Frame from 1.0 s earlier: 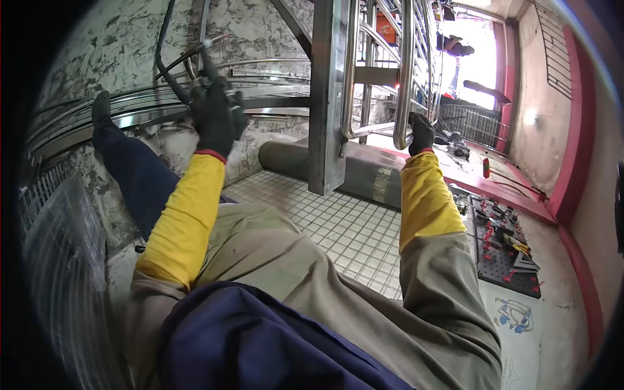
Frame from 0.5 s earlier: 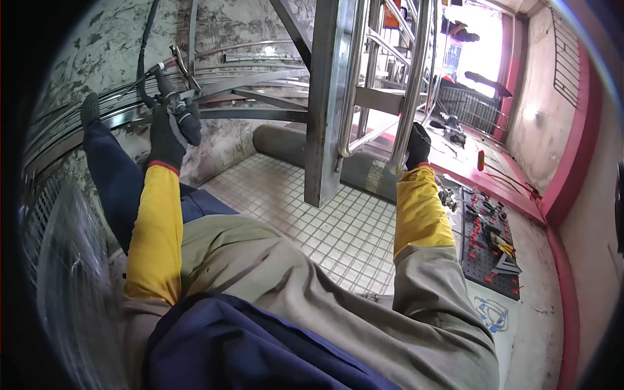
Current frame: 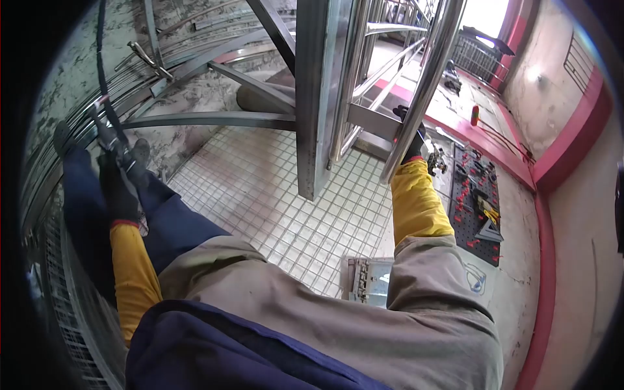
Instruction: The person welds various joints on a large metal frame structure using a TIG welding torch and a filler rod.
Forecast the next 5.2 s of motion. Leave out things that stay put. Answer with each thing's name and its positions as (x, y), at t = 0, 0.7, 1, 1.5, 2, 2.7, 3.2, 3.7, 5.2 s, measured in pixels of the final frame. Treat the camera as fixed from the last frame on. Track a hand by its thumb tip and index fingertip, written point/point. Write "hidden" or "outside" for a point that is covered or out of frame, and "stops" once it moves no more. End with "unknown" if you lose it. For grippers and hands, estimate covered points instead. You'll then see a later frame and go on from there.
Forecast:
TIG welding torch: (115, 144) (111, 137) (134, 108) (323, 132) (334, 139) (334, 138) (334, 134) (334, 129) (336, 136)
thin filler rod: hidden hidden hidden (419, 125) (403, 121) (411, 98) (412, 102) stops
left hand: (114, 152)/(122, 148) (132, 139)/(133, 130) (146, 146)/(140, 130) (308, 162)/(307, 146) (319, 162)/(321, 144) (321, 160)/(321, 134) (319, 154)/(322, 129) (317, 153)/(317, 130) (320, 158)/(320, 139)

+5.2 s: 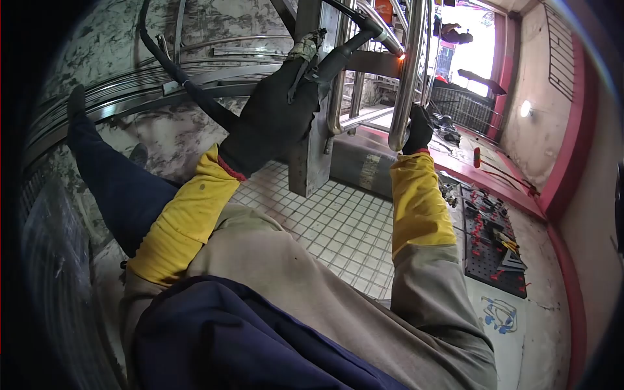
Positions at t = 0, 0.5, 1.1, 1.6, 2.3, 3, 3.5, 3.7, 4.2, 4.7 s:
left hand: (314, 83)/(316, 74) (315, 86)/(317, 75) (316, 92)/(316, 80) stops

